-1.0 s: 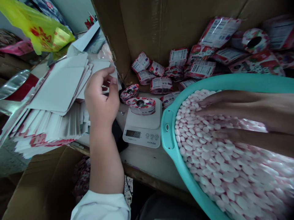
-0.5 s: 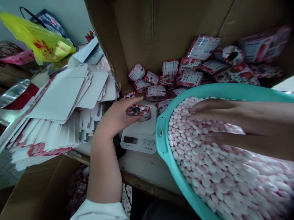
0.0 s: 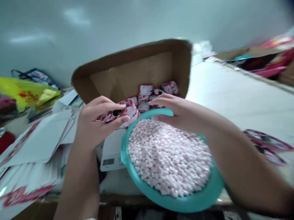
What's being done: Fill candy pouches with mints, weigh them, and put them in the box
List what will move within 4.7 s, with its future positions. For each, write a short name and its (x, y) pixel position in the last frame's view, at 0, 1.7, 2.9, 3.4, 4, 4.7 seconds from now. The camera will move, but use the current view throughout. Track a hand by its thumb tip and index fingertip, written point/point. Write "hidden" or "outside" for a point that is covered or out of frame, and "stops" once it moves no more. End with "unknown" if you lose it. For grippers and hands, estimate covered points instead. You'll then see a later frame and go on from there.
red and white candy pouch: (120, 114) (226, 103) (188, 101) stops
red and white candy pouch: hidden (192, 113) (189, 113) (223, 120) (190, 152) (162, 146)
right hand: (155, 119)/(148, 105) (223, 117)/(223, 97) (188, 117)/(188, 107) (224, 124)/(225, 109) (209, 129)/(180, 139) (168, 152)/(163, 139)

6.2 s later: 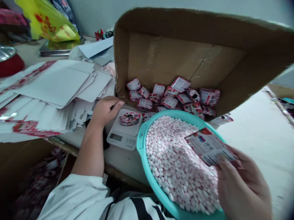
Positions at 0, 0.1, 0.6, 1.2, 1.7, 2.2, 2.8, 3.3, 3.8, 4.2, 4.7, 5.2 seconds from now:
red and white candy pouch: (130, 118) (130, 118) (129, 118) (155, 116) (165, 122) (157, 121) (160, 128) (159, 125) (157, 123) (156, 125) (154, 123) (154, 121)
red and white candy pouch: (209, 147) (206, 148) (200, 145) (211, 153) (212, 153) (210, 152) (209, 153) (210, 154) (209, 153) stops
left hand: (122, 102)/(123, 105) (124, 104)/(124, 108) (127, 128)/(129, 116) (143, 116)/(144, 112) (149, 118)/(153, 112) (143, 118)/(145, 115) (144, 122)/(150, 119) (143, 119)/(149, 116) (142, 120)/(149, 114) (140, 119)/(147, 115) (138, 119)/(146, 116) (141, 119)/(147, 117)
right hand: (218, 155)/(220, 146) (214, 154)/(220, 148) (211, 152)/(213, 151) (223, 162)/(223, 159) (225, 164)/(225, 161) (221, 164)/(222, 163) (220, 163)/(221, 163) (221, 163)/(220, 162) (219, 162)/(218, 161) (219, 163)/(220, 162) (217, 162)/(217, 161) (216, 162)/(217, 160)

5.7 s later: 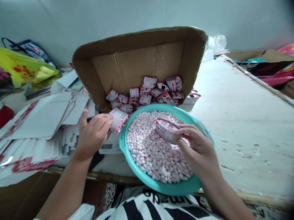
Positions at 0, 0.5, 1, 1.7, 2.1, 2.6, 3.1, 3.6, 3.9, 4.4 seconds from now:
red and white candy pouch: (118, 120) (119, 122) (120, 125) (108, 126) (110, 126) (109, 126) stops
left hand: (111, 124)/(115, 120) (112, 126)/(115, 124) (117, 129)/(113, 126) (109, 131)/(105, 129) (113, 130)/(112, 123) (123, 126)/(124, 128) (121, 119)/(124, 119) (86, 127)/(88, 123) (57, 153)/(58, 151) (96, 168)/(93, 175)
right hand: (176, 137)/(175, 136) (176, 135)/(174, 135) (175, 136)/(174, 136) (174, 135)/(174, 135) (174, 135)/(174, 135) (175, 136)/(174, 136) (176, 136)/(175, 136) (174, 136)/(174, 135) (170, 138)/(172, 137) (171, 139)/(174, 136)

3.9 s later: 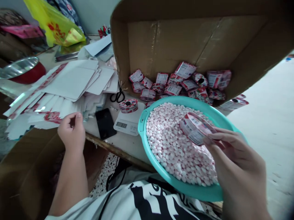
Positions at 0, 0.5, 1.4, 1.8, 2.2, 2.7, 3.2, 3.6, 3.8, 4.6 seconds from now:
red and white candy pouch: (197, 128) (194, 127) (206, 131) stops
left hand: (80, 116)/(80, 114) (109, 140)/(104, 145) (157, 122)/(152, 125) (134, 91)/(134, 94) (117, 85)/(118, 93) (125, 92)/(125, 93) (131, 102)/(133, 102) (128, 92)/(131, 92) (119, 85)/(121, 85) (112, 79)/(113, 83)
right hand: (206, 138)/(208, 138) (207, 139)/(210, 138) (175, 118)/(163, 104) (164, 118)/(157, 118) (164, 116)/(158, 116) (161, 119)/(161, 120) (162, 115)/(161, 114) (136, 105)/(137, 106) (133, 102)/(133, 102) (161, 120)/(159, 119)

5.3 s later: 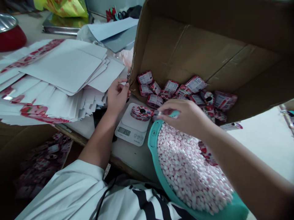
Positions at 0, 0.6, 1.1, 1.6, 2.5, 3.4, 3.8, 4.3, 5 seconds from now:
red and white candy pouch: (142, 113) (142, 113) (142, 113) (142, 113) (142, 113) (142, 113) (145, 112) (188, 106) (240, 179)
left hand: (130, 82)/(127, 81) (128, 88)/(127, 84) (132, 88)/(130, 86) (133, 89)/(131, 87) (129, 88)/(130, 86) (133, 90)/(133, 87) (148, 121)/(153, 105) (210, 125)/(206, 107) (211, 108)/(213, 100)
right hand: (160, 116)/(159, 115) (160, 109)/(155, 112) (173, 141)/(170, 137) (176, 140)/(172, 142) (143, 108)/(142, 110) (178, 134)/(171, 130) (184, 133)/(179, 132) outside (260, 194)/(266, 188)

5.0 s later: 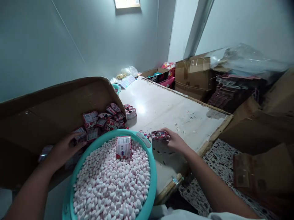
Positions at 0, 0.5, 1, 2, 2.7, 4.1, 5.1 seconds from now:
red and white candy pouch: (160, 135) (139, 118) (135, 115) stops
red and white candy pouch: (124, 147) (124, 147) (124, 147) (124, 147) (121, 152) (93, 163) (88, 168)
handful of pale pink mints: hidden hidden hidden hidden hidden (107, 160) (87, 159)
left hand: (88, 139)/(87, 132) (84, 153)/(86, 144) unknown
right hand: (159, 139)/(159, 132) (139, 120)/(140, 115) (138, 118)/(138, 108) (137, 119)/(141, 109) (128, 162)/(110, 148) (114, 166)/(110, 163) (84, 169)/(83, 166)

